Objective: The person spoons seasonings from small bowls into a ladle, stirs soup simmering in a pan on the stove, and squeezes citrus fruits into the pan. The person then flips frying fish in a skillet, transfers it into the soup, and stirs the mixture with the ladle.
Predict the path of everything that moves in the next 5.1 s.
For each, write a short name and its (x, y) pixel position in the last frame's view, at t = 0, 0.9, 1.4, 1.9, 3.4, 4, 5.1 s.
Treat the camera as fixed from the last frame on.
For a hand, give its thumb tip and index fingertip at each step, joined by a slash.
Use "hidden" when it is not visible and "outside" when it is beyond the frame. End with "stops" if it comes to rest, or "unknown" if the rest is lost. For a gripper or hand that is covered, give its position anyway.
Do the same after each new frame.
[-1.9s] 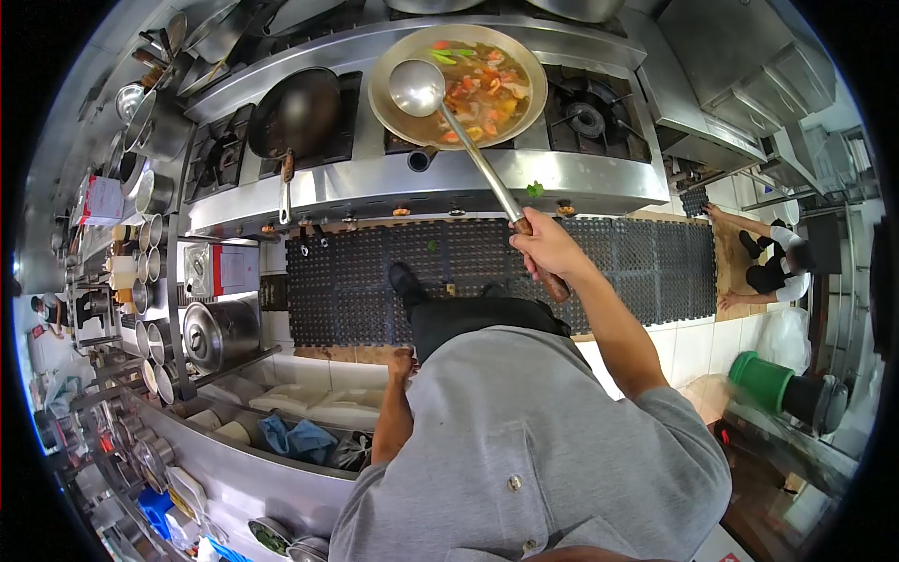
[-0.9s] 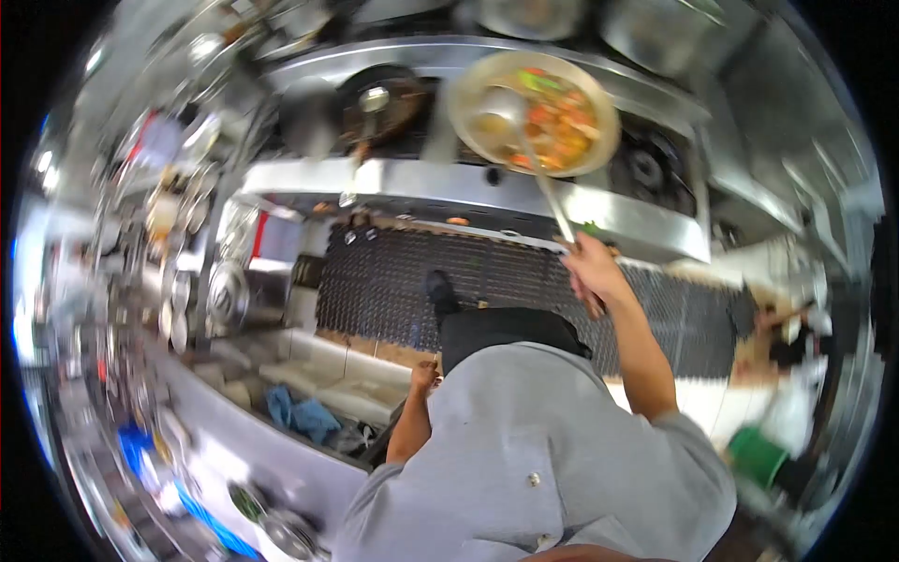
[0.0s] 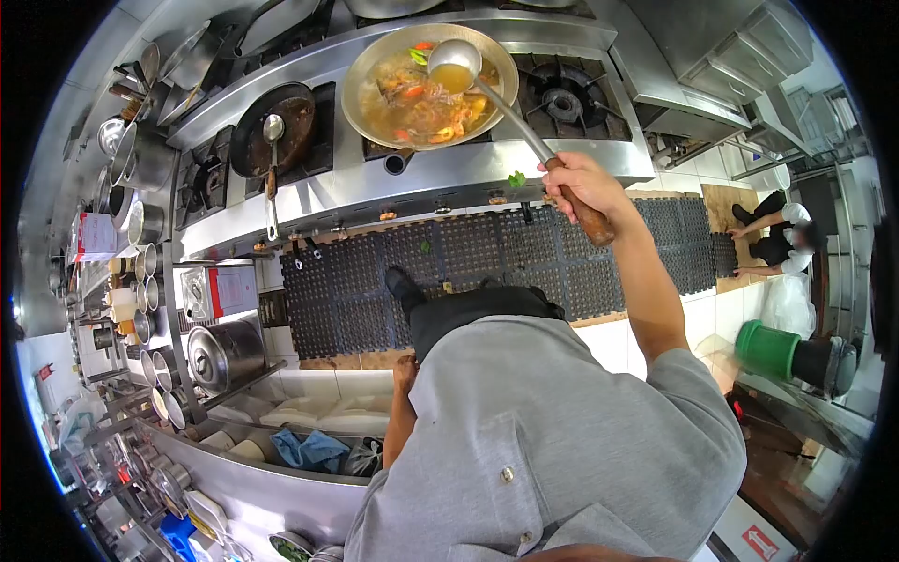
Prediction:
long steel ladle with wooden handle: (514, 119) (479, 124) (439, 131) (441, 123) (533, 112) (633, 255) hidden
left hand: (415, 357)/(413, 353) (408, 344)/(413, 351) (412, 348)/(414, 353) (392, 335)/(395, 338) unknown
right hand: (548, 177)/(547, 175) (517, 197)/(524, 198) (472, 188)/(480, 184) (475, 183)/(483, 181) (635, 185)/(642, 178) (824, 385)/(826, 341) unknown

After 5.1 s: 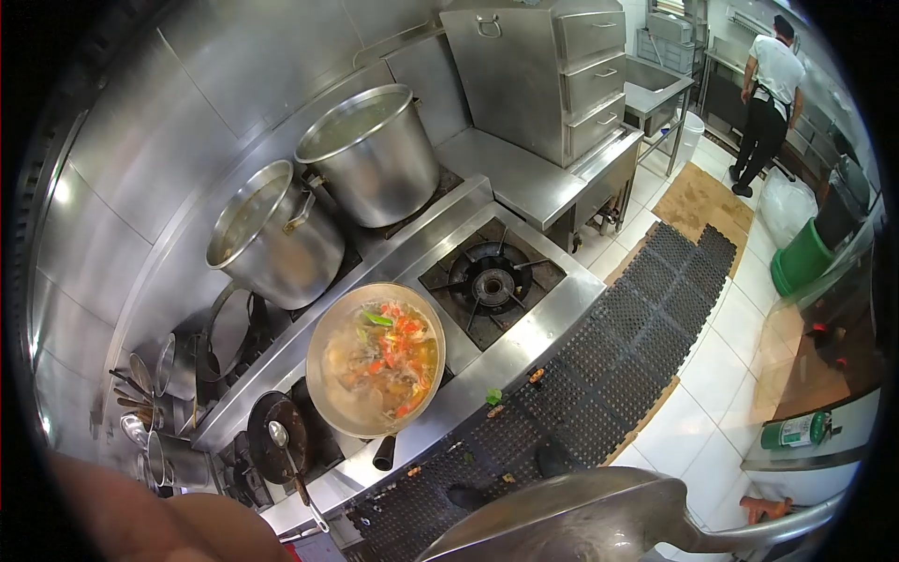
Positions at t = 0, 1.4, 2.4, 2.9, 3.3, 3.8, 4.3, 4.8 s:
long steel ladle with wooden handle: hidden (669, 473) (551, 368) (427, 369) (386, 404) (401, 395) (426, 390) (424, 402)
left hand: (203, 534)/(211, 484) (193, 548)/(179, 504) (319, 521)/(318, 514) (399, 476)/(412, 475) (409, 473)/(425, 468) (409, 470)/(421, 464) (409, 472)/(419, 465) (409, 468)/(413, 463)

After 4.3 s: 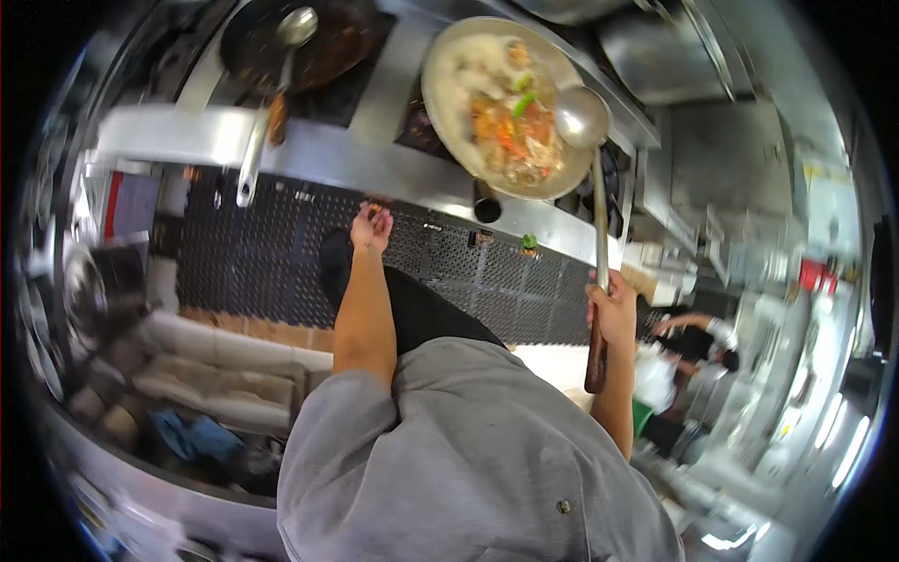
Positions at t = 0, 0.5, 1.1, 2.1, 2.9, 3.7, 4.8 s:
long steel ladle with wooden handle: (600, 218) (597, 226) (592, 239) (594, 245) (479, 237) (68, 416) hidden
brass stove knob: (375, 207) (392, 180) (395, 174) (401, 172) (370, 191) stops
left hand: (360, 203)/(375, 206) (366, 200)/(372, 199) (375, 199)/(369, 196) (375, 202)/(368, 197) (255, 408)/(224, 399) (67, 417)/(67, 422) unknown
right hand: (590, 287)/(592, 275) (602, 285)/(602, 273) (594, 300)/(596, 287) (592, 304)/(594, 292) (609, 390)/(572, 356) unknown

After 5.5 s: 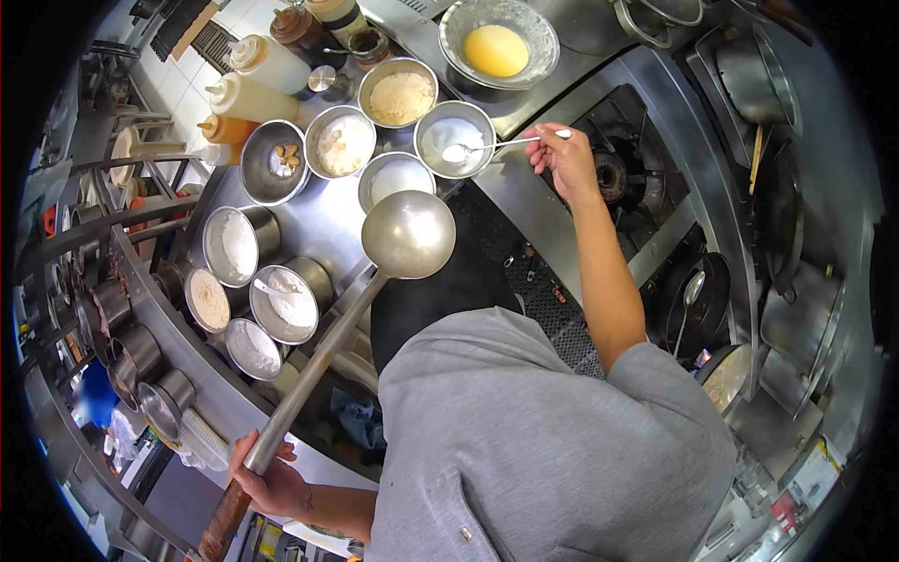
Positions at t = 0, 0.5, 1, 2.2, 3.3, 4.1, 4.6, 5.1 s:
long steel ladle with wooden handle: (337, 334) (357, 331) (340, 346) (333, 381) (297, 391) (678, 498) (696, 450) (706, 455)
small metal seasoning spoon: (499, 143) (492, 144) (470, 151) (412, 201) (413, 192) hidden hidden hidden
left hand: (232, 476)/(244, 432) (243, 473)/(256, 425) (245, 496)/(253, 454) (267, 517)/(271, 479) (238, 496)/(241, 451) (595, 529)/(631, 495) (601, 434)/(602, 422) (558, 346)/(541, 346)
right hand: (539, 127)/(528, 137) (525, 134)/(516, 142) (496, 139)/(490, 146) (437, 179)/(432, 189) (470, 182)/(481, 164) (656, 500)/(652, 493) (684, 452)/(679, 453) (697, 459)/(692, 460)

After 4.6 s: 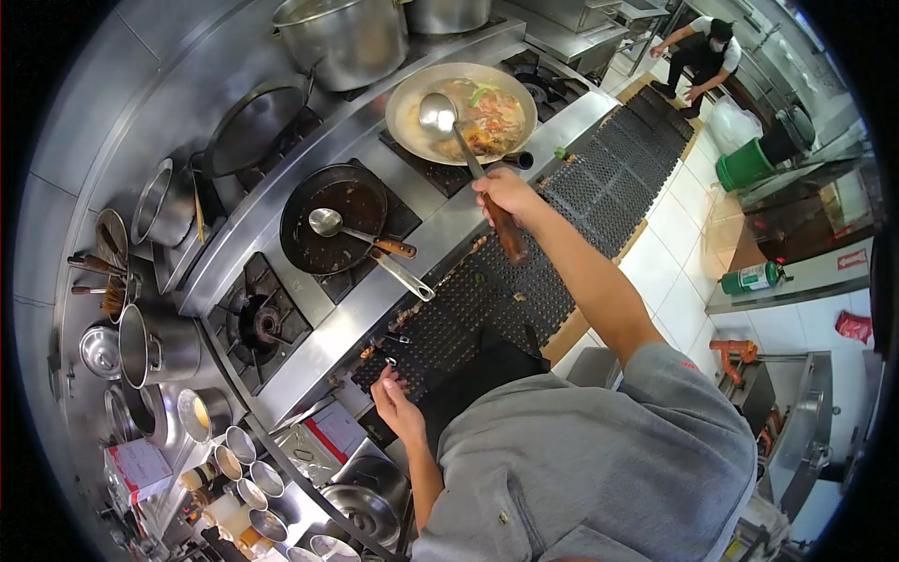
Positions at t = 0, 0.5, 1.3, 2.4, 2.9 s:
long steel ladle with wooden handle: (469, 162) (475, 138) (521, 110) (558, 119) (558, 127)
left hand: (388, 380)/(390, 368) (373, 379)/(386, 385) (442, 364)/(455, 376) (494, 353)/(503, 364) (503, 353)/(510, 364)
right hand: (474, 185)/(480, 192) (486, 152)/(487, 162) (537, 119)/(536, 128) (580, 160)/(577, 156) (581, 172)/(579, 168)

